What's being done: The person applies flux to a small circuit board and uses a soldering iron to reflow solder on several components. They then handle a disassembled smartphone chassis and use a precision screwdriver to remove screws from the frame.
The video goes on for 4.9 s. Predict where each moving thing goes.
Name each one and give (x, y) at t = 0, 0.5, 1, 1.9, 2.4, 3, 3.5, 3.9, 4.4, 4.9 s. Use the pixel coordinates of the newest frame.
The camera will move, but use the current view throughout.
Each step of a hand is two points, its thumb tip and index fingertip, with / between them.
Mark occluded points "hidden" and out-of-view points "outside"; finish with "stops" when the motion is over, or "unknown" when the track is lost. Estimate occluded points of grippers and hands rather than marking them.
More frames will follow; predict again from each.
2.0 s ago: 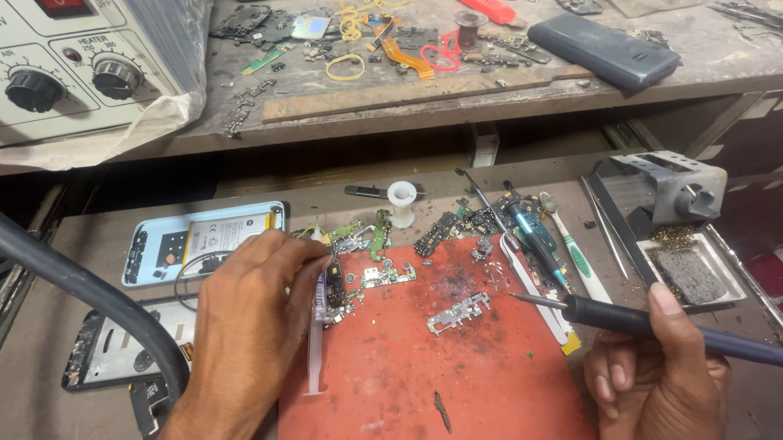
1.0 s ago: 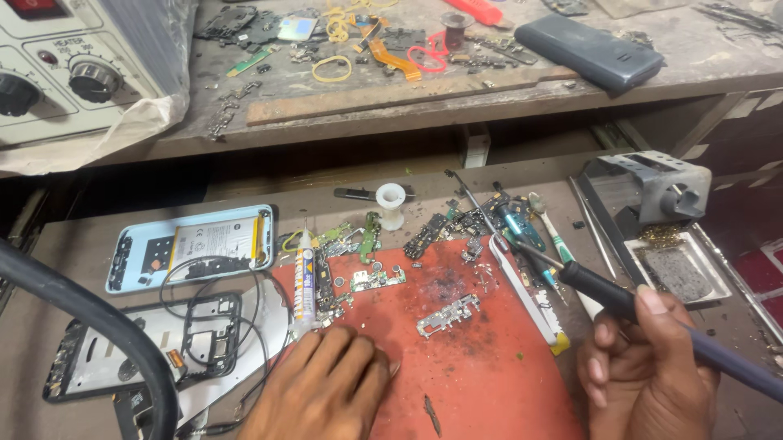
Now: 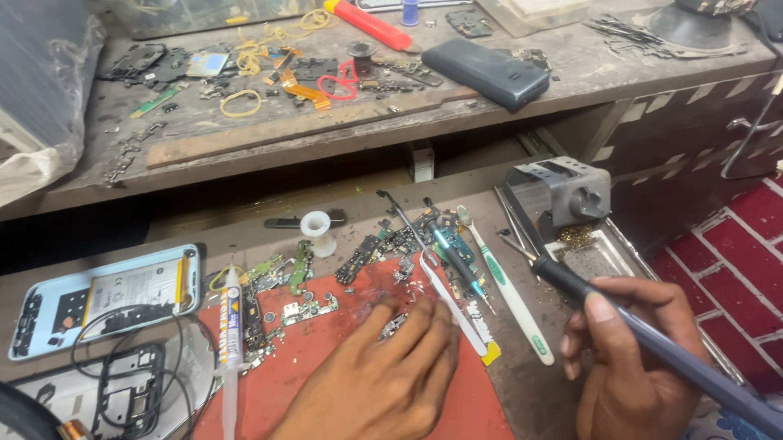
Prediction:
curved silver tweezers: (455, 308) (439, 287) (430, 286) (466, 297) (455, 360) stops
thin metal screwdriver: (407, 225) (407, 225) (407, 225) (407, 225) (417, 242) (430, 261) (436, 266) (435, 278) (481, 305) (509, 321)
teal precision screwdriver: (456, 259) (456, 259) (456, 259) (456, 259) (456, 259) (456, 259) (456, 259) (456, 259) (478, 284) hidden
white and green toothbrush: (504, 284) (504, 284) (504, 284) (504, 284) (504, 284) (504, 284) (504, 284) (504, 284) (504, 284) (510, 299)
left hand: (428, 380)/(440, 326) (444, 364)/(455, 316) (455, 378)/(459, 344) (466, 388)/(472, 346) (386, 215)/(396, 196) (379, 264)/(392, 227) (378, 272)/(392, 243) (392, 264)/(402, 241) (426, 288)/(447, 267) (462, 293)/(469, 280)

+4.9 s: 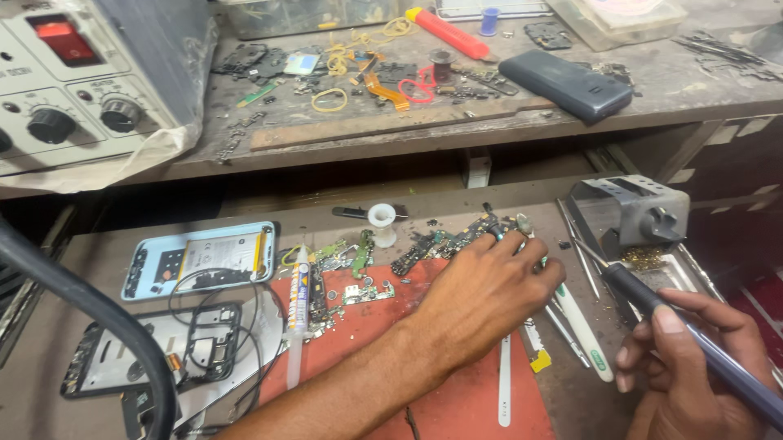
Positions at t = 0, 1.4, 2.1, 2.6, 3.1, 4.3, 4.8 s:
soldering iron: (691, 336) (699, 335) (643, 291) (637, 274) (626, 271) (726, 326) outside
thin metal screwdriver: (563, 330) (590, 350) (560, 340) stops
teal precision screwdriver: hidden (583, 301) (550, 271) stops
white and green toothbrush: (569, 306) (593, 297) (570, 285) stops
left hand: (521, 292)/(530, 280) (548, 296)/(542, 287) (489, 309)/(475, 303) (463, 310)/(441, 310) (457, 314)/(443, 303) (423, 303)/(434, 278) (432, 315)/(432, 298)
right hand: (667, 316)/(673, 300) (668, 311)/(676, 296) (658, 307)/(658, 294) (641, 312)/(643, 301) (634, 306)/(638, 298) (714, 317)/(737, 311) outside

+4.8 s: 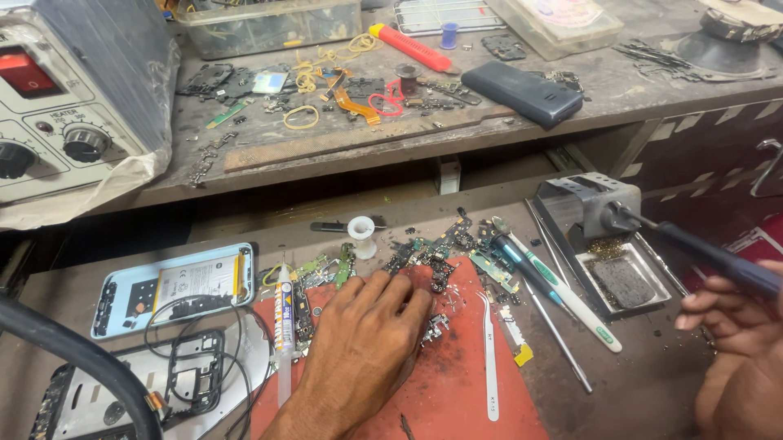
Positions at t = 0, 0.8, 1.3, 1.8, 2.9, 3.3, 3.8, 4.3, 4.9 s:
soldering iron: (728, 264) (696, 223) (678, 231) (625, 228) stops
light blue phone back cover with battery: (174, 290) (174, 290) (174, 290) (174, 290) (196, 278) (195, 279) (194, 285) (228, 310) (338, 321)
left hand: (414, 322)/(413, 305) (413, 323)/(418, 302) (403, 323)/(408, 305) (321, 330)/(330, 292) (189, 282)/(213, 230) (168, 265)/(179, 247) (181, 293)/(206, 248) (208, 315)/(233, 302) (319, 301)/(351, 289)
right hand: outside/(736, 283) (685, 211)/(690, 215) (664, 248)/(670, 237) (564, 298)/(554, 293) (462, 362)/(460, 347) (458, 356)/(456, 344) (455, 357)/(451, 343) (441, 363)/(443, 339) (390, 361)/(389, 306)

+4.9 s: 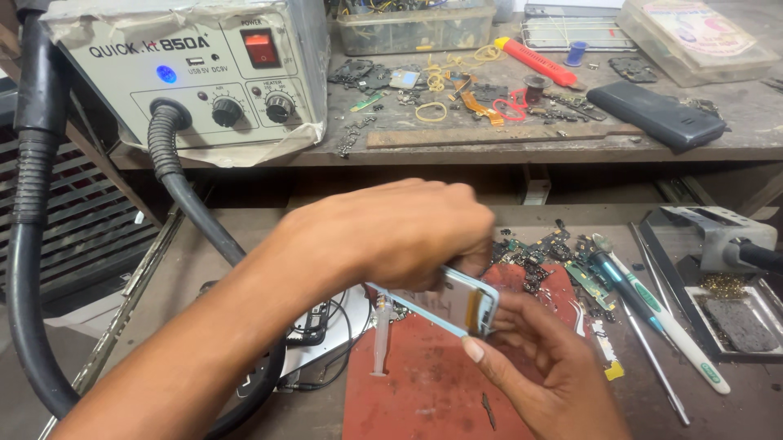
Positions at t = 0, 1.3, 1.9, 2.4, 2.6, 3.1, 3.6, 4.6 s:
light blue phone back cover with battery: (434, 299) (469, 284) (396, 269) (436, 314) (462, 339) (479, 350) (480, 344) (466, 349)
small silver circuit board: hidden hidden (508, 319) (545, 291) stops
left hand: (427, 276)/(456, 271) (400, 233)/(422, 219) (340, 207)/(359, 199) (381, 240)/(403, 234) (409, 263)/(430, 248) (437, 269)/(446, 257) (424, 259)/(431, 240) (264, 284)/(293, 258)
right hand: (474, 349)/(478, 299) (586, 324)/(566, 300) (479, 383)/(472, 353) (538, 361)/(534, 333) (537, 378)/(541, 338) (533, 371)/(532, 338) (602, 426)/outside (469, 329)/(471, 305)

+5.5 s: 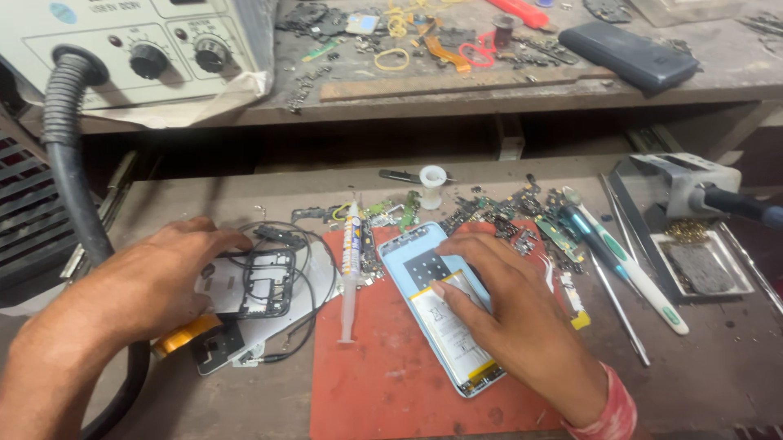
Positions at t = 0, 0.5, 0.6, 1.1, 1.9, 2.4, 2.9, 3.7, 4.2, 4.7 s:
black and silver phone chassis: (232, 285) (240, 291) (241, 291) (238, 293) (213, 292) (212, 290) (207, 295) (233, 295) (218, 304) (207, 321)
left hand: (198, 302)/(249, 237) (199, 307)/(236, 254) (205, 302)/(245, 245) (198, 303)/(250, 250) (211, 311)/(220, 240) (209, 317)/(208, 227) (205, 263)/(212, 234) (244, 258)/(248, 243) (250, 265)/(251, 257) (228, 273)/(241, 259)
right hand: (440, 288)/(444, 254) (438, 294)/(443, 254) (434, 301)/(440, 258) (430, 301)/(439, 255) (429, 300)/(437, 253) (426, 302)/(436, 251) (408, 319)/(406, 266) (334, 322)/(330, 253) (340, 321)/(336, 255) (348, 318)/(321, 273)

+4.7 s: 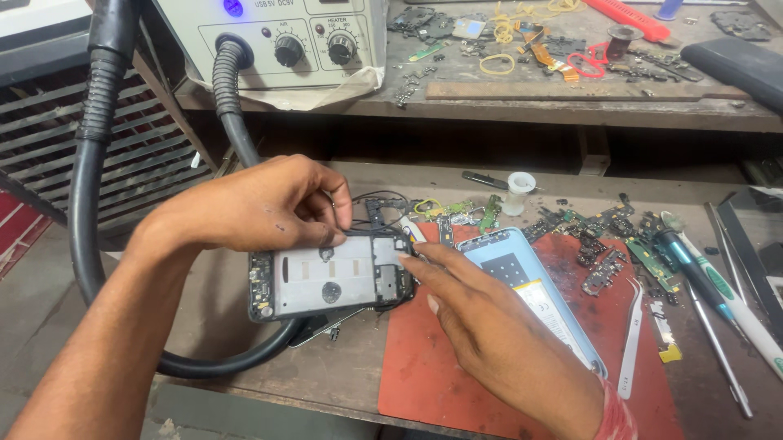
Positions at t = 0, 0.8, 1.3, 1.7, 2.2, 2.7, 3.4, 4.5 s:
black and silver phone chassis: (330, 275) (275, 259) (432, 234) (484, 247) (514, 263) (526, 278) (534, 283) (551, 309)
left hand: (329, 244)/(340, 234) (288, 221)/(288, 214) (404, 224)/(418, 178) (460, 259)/(468, 210) (491, 281)/(487, 232) (519, 260)/(527, 236) (528, 262)/(535, 239) (551, 288)/(551, 273)
right hand: (430, 303)/(409, 258) (513, 270)/(505, 225) (512, 277)/(521, 215) (536, 271)/(559, 202) (549, 276)/(579, 202) (559, 281)/(580, 205) (555, 292)/(590, 209) (574, 216)/(582, 203)

